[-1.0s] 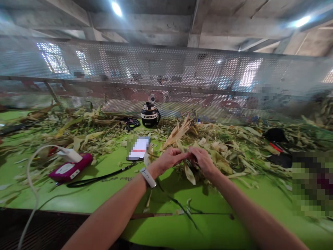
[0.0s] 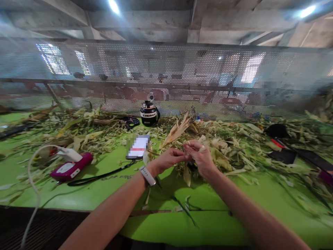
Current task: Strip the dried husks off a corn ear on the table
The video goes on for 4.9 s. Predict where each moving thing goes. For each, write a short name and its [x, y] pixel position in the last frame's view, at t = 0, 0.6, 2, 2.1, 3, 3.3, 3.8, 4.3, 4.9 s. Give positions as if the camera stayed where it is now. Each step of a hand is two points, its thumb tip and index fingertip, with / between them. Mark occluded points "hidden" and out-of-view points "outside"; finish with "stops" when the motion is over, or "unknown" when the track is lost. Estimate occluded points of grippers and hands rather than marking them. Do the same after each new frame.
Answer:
pale corn husk strip: [187, 165] [187, 159] [173, 144] [174, 143] [175, 144] [175, 144] [185, 153] [180, 166] [188, 167]
left hand: [192, 159]/[190, 164] [187, 150]/[183, 158] [183, 143]/[183, 139] [183, 143]/[183, 138] [183, 144]/[182, 147] [183, 145]/[183, 148] [186, 149]/[188, 152] [188, 162]/[188, 165] [189, 157]/[188, 164]
right hand: [184, 146]/[185, 148] [188, 141]/[187, 147] [179, 152]/[180, 153] [179, 153]/[182, 156] [184, 144]/[188, 156] [185, 146]/[188, 159] [189, 143]/[193, 155] [182, 149]/[179, 149] [192, 139]/[188, 142]

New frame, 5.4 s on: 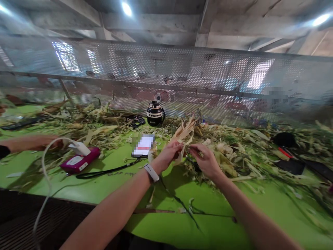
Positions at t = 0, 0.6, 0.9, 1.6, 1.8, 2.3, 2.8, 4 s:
pale corn husk strip: [184, 148] [185, 149] [186, 154] [190, 150] [190, 152] [179, 146] [180, 146] [190, 146]
left hand: [186, 145]/[185, 146] [187, 147]/[184, 153] [186, 146]/[184, 151] [187, 142]/[185, 152] [190, 145]/[187, 146] [182, 139]/[179, 138] [184, 141]/[179, 139] [193, 150]/[191, 147]
right hand: [190, 151]/[187, 150] [188, 152]/[185, 154] [191, 151]/[188, 150] [190, 151]/[188, 148] [191, 151]/[187, 151] [187, 153]/[186, 153] [182, 157]/[182, 154] [194, 147]/[193, 150]

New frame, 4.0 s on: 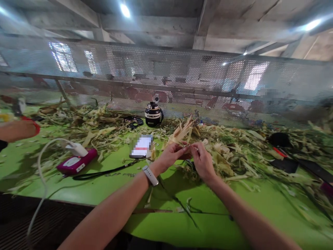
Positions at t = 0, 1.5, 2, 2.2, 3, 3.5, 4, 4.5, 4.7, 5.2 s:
left hand: [190, 150]/[189, 147] [189, 152]/[189, 147] [181, 143]/[179, 141] [180, 145]/[179, 143] [185, 146]/[184, 143] [188, 149]/[190, 147] [187, 147]/[186, 145] [189, 147]/[186, 147] [188, 146]/[185, 146] [185, 147]/[183, 147]
right hand: [191, 147]/[190, 150] [190, 148]/[191, 152] [187, 151]/[187, 150] [186, 152]/[185, 154] [188, 151]/[191, 139] [190, 146]/[187, 146] [191, 146]/[191, 146] [190, 148]/[193, 146] [190, 147]/[194, 146] [190, 147]/[191, 149]

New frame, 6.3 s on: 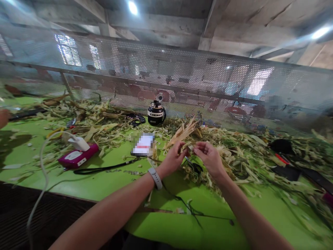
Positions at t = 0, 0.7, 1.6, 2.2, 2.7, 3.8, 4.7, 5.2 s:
pale corn husk strip: [188, 147] [189, 149] [193, 154] [194, 158] [192, 159] [185, 146] [185, 144] [185, 143]
left hand: [189, 151]/[188, 148] [191, 152]/[190, 150] [194, 159]/[194, 159] [192, 162]/[193, 164] [198, 165]/[184, 170] [190, 147]/[190, 142] [190, 148]/[190, 150] [188, 144]/[189, 148]
right hand: [193, 149]/[196, 146] [194, 149]/[200, 142] [194, 152]/[197, 157] [194, 149]/[199, 157] [189, 152]/[194, 157] [189, 153]/[191, 161] [187, 151]/[186, 158] [188, 152]/[189, 163]

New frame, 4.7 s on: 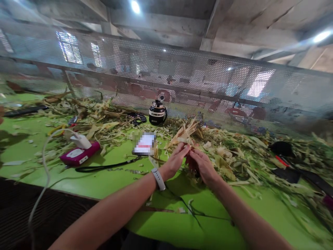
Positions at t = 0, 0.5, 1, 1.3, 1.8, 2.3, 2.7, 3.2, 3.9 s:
pale corn husk strip: [187, 144] [187, 143] [184, 146] [185, 145] [183, 144] [191, 153] [192, 161] [193, 157] [185, 148]
left hand: [192, 148]/[192, 150] [190, 144]/[191, 148] [188, 140]/[190, 144] [191, 146]/[189, 141] [189, 145]/[188, 144] [198, 158]/[198, 165] [199, 163]/[198, 169] [195, 156]/[195, 160] [191, 146]/[189, 148]
right hand: [189, 151]/[188, 158] [190, 152]/[190, 163] [184, 156]/[187, 165] [191, 150]/[190, 159] [187, 155]/[190, 164] [192, 151]/[189, 152] [193, 148]/[191, 153] [196, 147]/[197, 155] [190, 152]/[197, 162]

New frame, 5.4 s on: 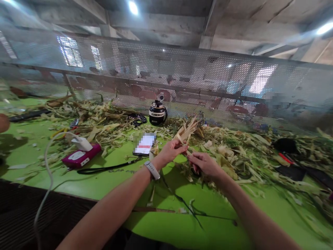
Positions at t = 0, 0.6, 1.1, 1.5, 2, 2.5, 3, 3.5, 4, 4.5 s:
pale corn husk strip: [183, 144] [185, 149] [189, 163] [189, 163] [190, 164] [188, 159] [188, 151] [193, 147] [190, 148] [188, 150]
left hand: [190, 148]/[188, 147] [189, 149]/[186, 153] [195, 159]/[193, 162] [196, 162]/[195, 164] [197, 163]/[195, 169] [193, 155]/[192, 158] [192, 152]/[184, 161] [192, 153]/[192, 149] [187, 147]/[187, 143] [186, 143]/[185, 144]
right hand: [187, 157]/[192, 166] [191, 157]/[195, 166] [197, 148]/[197, 157] [193, 152]/[192, 150] [196, 148]/[193, 152] [201, 143]/[200, 158] [191, 154]/[196, 163] [198, 146]/[199, 152] [195, 150]/[193, 151] [193, 155]/[194, 159]

